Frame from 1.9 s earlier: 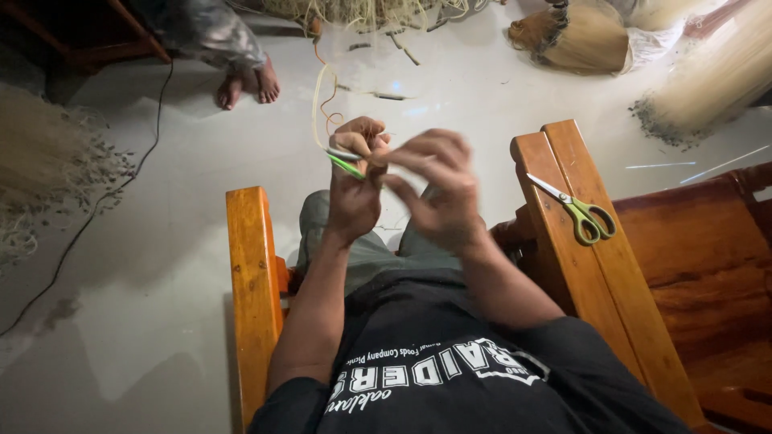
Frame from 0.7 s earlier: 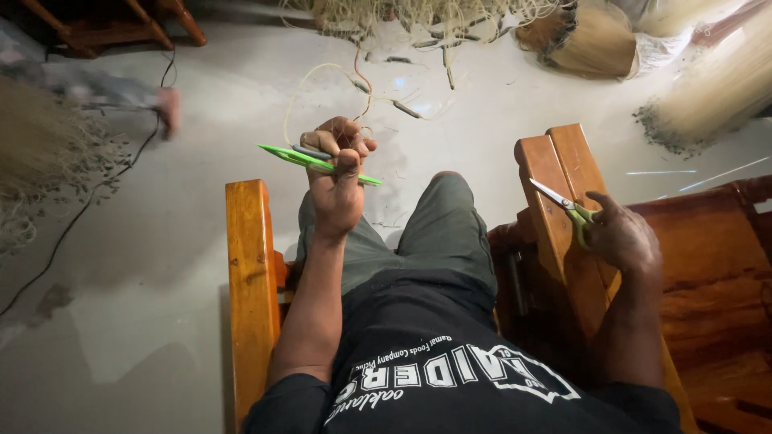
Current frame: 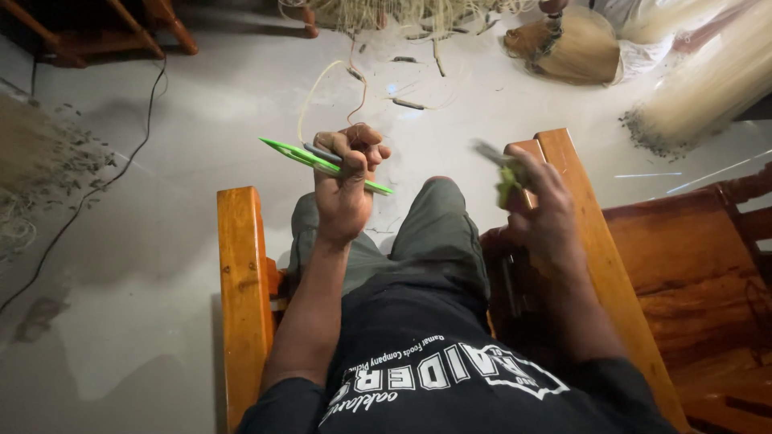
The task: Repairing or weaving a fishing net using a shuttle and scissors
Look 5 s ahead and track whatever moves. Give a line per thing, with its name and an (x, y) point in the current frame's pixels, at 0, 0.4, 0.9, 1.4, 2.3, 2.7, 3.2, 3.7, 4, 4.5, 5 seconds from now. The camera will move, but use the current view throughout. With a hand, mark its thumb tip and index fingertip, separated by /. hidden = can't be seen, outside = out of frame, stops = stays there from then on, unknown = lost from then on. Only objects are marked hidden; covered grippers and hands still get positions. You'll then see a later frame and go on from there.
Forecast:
green-handled scissors: (507, 169) (450, 147) (448, 145) (480, 134) (556, 194) (557, 197) stops
green netting shuttle: (323, 165) (328, 168) (332, 172) (327, 169) (325, 158) (335, 149) (446, 125) (505, 101) (416, 121) (514, 78) (515, 89)
pale net line with lead sinkers: (318, 152) (323, 154) (327, 158) (321, 154) (321, 139) (337, 137) (413, 122) (341, 113) (373, 143) (323, 121) (317, 111)
left hand: (359, 157)/(352, 157) (364, 159)/(357, 159) (368, 162)/(361, 165) (359, 159)/(352, 159) (354, 140)/(357, 143) (377, 139)/(372, 139) (444, 143)/(430, 140) (368, 112)/(372, 114) (407, 161)/(391, 142) (379, 123)/(351, 122) (350, 105)/(323, 107)
right hand: (509, 188)/(512, 150) (470, 162)/(464, 129) (466, 154)/(459, 126) (490, 148)/(489, 118) (563, 207)/(572, 198) (577, 210)/(576, 184) (431, 126)/(432, 107) (511, 104)/(494, 108) (416, 126)/(411, 104) (562, 65)/(549, 47) (565, 72)/(550, 55)

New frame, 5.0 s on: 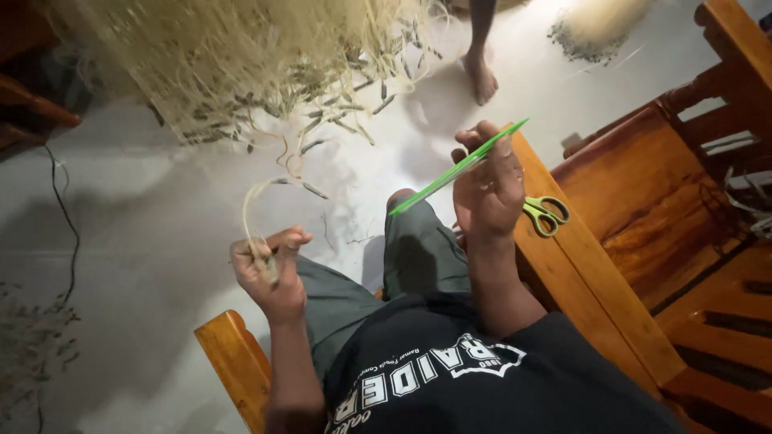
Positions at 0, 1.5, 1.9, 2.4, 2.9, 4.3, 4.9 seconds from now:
green netting shuttle: (458, 168) (433, 192) (425, 195) (424, 191) (375, 238) (519, 199) (514, 137)
pale net line with lead sinkers: (263, 262) (271, 260) (266, 272) (253, 284) (214, 284) (270, 212) (163, 276)
left hand: (294, 236)/(268, 253) (325, 228)/(290, 238) (288, 233)/(255, 252) (274, 242)/(240, 260) (217, 240)/(193, 263) (306, 212)/(342, 188) (167, 246)/(166, 229)
right hand: (505, 142)/(483, 122) (458, 158)/(431, 160) (443, 160)/(419, 165) (445, 161)/(420, 165) (391, 224)/(366, 227) (522, 180)/(495, 182) (526, 106)/(515, 101)

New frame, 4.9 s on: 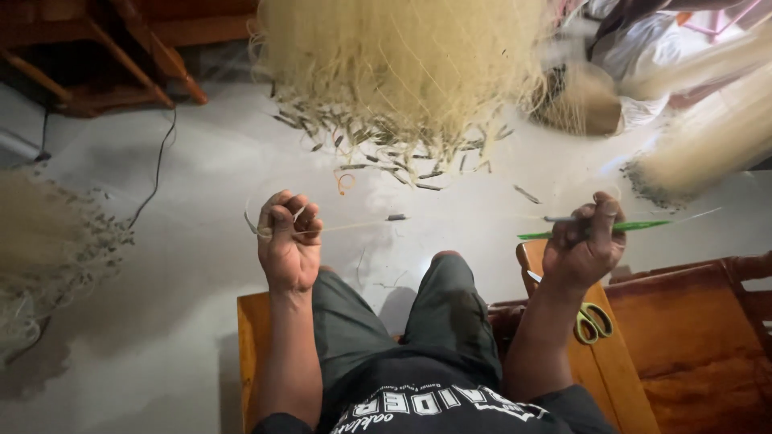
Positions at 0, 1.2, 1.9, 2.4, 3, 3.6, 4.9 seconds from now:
green netting shuttle: (594, 229) hidden (470, 208) (518, 243) (506, 245) (507, 255) (429, 305)
pale net line with lead sinkers: (271, 229) (388, 264) (348, 248) (350, 237) (378, 273) (334, 265) (361, 315)
left hand: (279, 210)/(286, 196) (410, 278)/(398, 272) (370, 252)/(354, 241) (374, 241)/(359, 237) (399, 281)/(394, 273) (350, 277)/(341, 265) (380, 320)/(366, 314)
right hand: (613, 206)/(604, 200) (466, 214)/(435, 213) (445, 198)/(452, 192) (496, 238)/(510, 221) (488, 238)/(498, 225) (471, 255)/(484, 240) (404, 297)/(398, 302)

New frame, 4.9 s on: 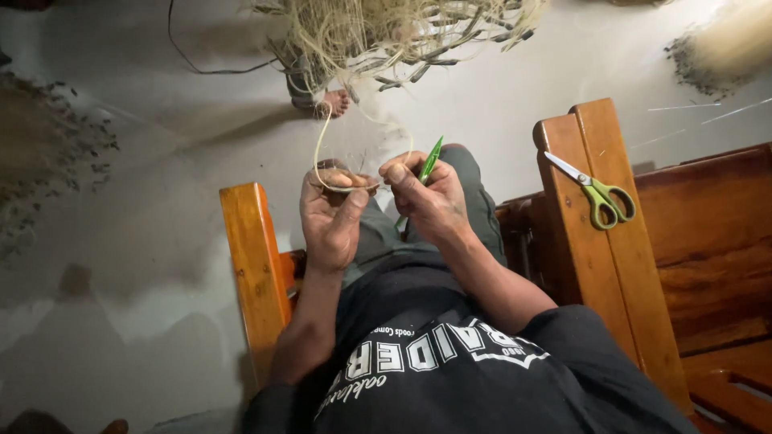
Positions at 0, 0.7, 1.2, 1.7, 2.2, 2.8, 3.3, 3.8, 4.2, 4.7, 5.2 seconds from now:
green-handled scissors: (591, 187) (591, 187) (591, 187) (591, 187) (591, 187) (591, 187) (589, 188) (574, 188) (484, 242) (458, 233) (461, 236)
green netting shuttle: (422, 176) (458, 213) (500, 225) (505, 224) (523, 196) (534, 192) (621, 193) (593, 203) (531, 266) (518, 271) (522, 271)
pale net line with lead sinkers: (343, 188) (376, 221) (411, 229) (429, 221) (393, 202) (348, 210) (336, 233) (373, 221) (391, 207) (405, 197) (405, 205)
left hand: (365, 191)/(348, 185) (395, 223)/(380, 217) (433, 237)/(407, 222) (416, 212)/(416, 178) (380, 204)/(391, 202) (353, 220)/(355, 211) (359, 238)/(346, 213) (407, 213)/(403, 204) (414, 204)/(413, 200) (429, 194)/(427, 189) (434, 205)/(433, 201)
right hand: (392, 166)/(386, 174) (432, 209)/(421, 210) (470, 217)/(455, 214) (479, 216)/(461, 208) (522, 171)/(500, 165) (510, 206)/(515, 191) (611, 209)/(612, 192) (588, 236)/(589, 198) (502, 294)/(476, 243) (486, 296)/(451, 259) (489, 296)/(454, 261)

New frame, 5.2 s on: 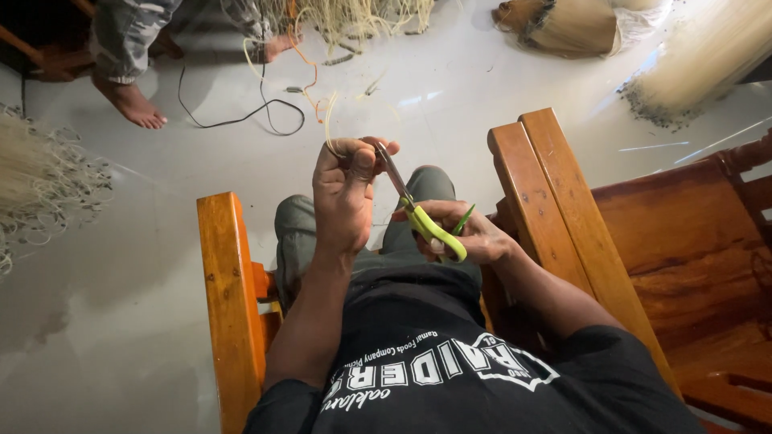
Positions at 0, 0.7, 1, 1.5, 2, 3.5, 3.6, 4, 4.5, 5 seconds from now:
green-handled scissors: (413, 210) (404, 207) (445, 175) (481, 111) (413, 93) (536, 165) (537, 167) (589, 170) stops
green netting shuttle: (461, 223) (457, 224) (477, 202) (485, 146) (421, 129) (579, 171) (575, 145) (501, 147) (477, 184) (731, 167)
pale net line with lead sinkers: (341, 154) (341, 162) (345, 163) (360, 150) (303, 158) (317, 172) (317, 171) (328, 159) (443, 155) (350, 157)
left hand: (366, 151)/(368, 152) (366, 160)/(366, 159) (368, 164)/(372, 163) (356, 144)/(370, 139) (274, 144)/(284, 130) (291, 163)/(307, 168) (290, 163)/(303, 166) (341, 173)/(331, 161) (480, 216)/(457, 159) (390, 190)/(363, 162)
right hand: (431, 247)/(400, 222) (427, 246)/(399, 223) (444, 213)/(437, 169) (416, 139)/(449, 105) (361, 123)/(386, 94) (556, 174)/(561, 141) (558, 165)/(572, 127) (499, 155)/(486, 142) (487, 185)/(476, 160) outside/(750, 149)

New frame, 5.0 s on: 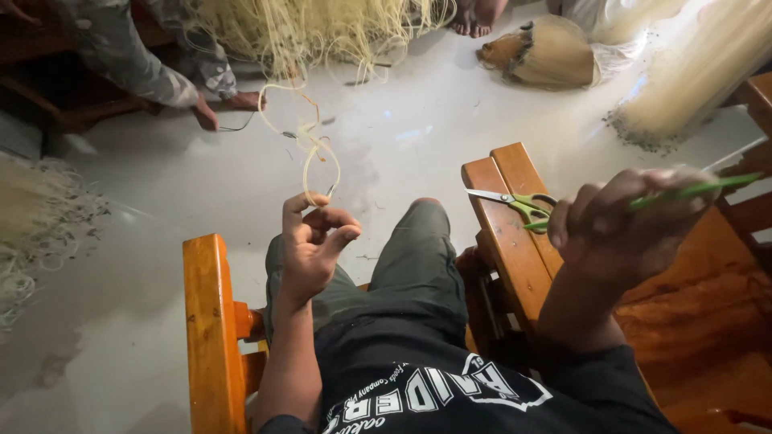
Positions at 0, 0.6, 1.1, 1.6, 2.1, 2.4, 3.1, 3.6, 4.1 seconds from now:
green netting shuttle: (645, 203) (679, 182) (691, 181) (410, 217) (428, 226) (440, 216) (458, 205) (408, 238) (418, 203)
pale net line with lead sinkers: (314, 200) (305, 202) (302, 205) (344, 200) (341, 196) (333, 193) (332, 200) (348, 211) (327, 218)
left hand: (354, 229)/(326, 205) (341, 225)/(314, 207) (338, 225)/(311, 207) (384, 224)/(355, 200) (385, 231)/(350, 194) (375, 228)/(342, 192) (368, 227)/(341, 197) (377, 236)/(355, 211) (343, 225)/(336, 226)
right hand: (693, 200)/(655, 187) (705, 164)/(673, 158) (714, 155)/(680, 152) (402, 242)/(396, 203) (407, 226)/(401, 222) (414, 217)/(412, 212) (428, 202)/(427, 199) (391, 239)/(384, 221) (381, 211)/(384, 207)

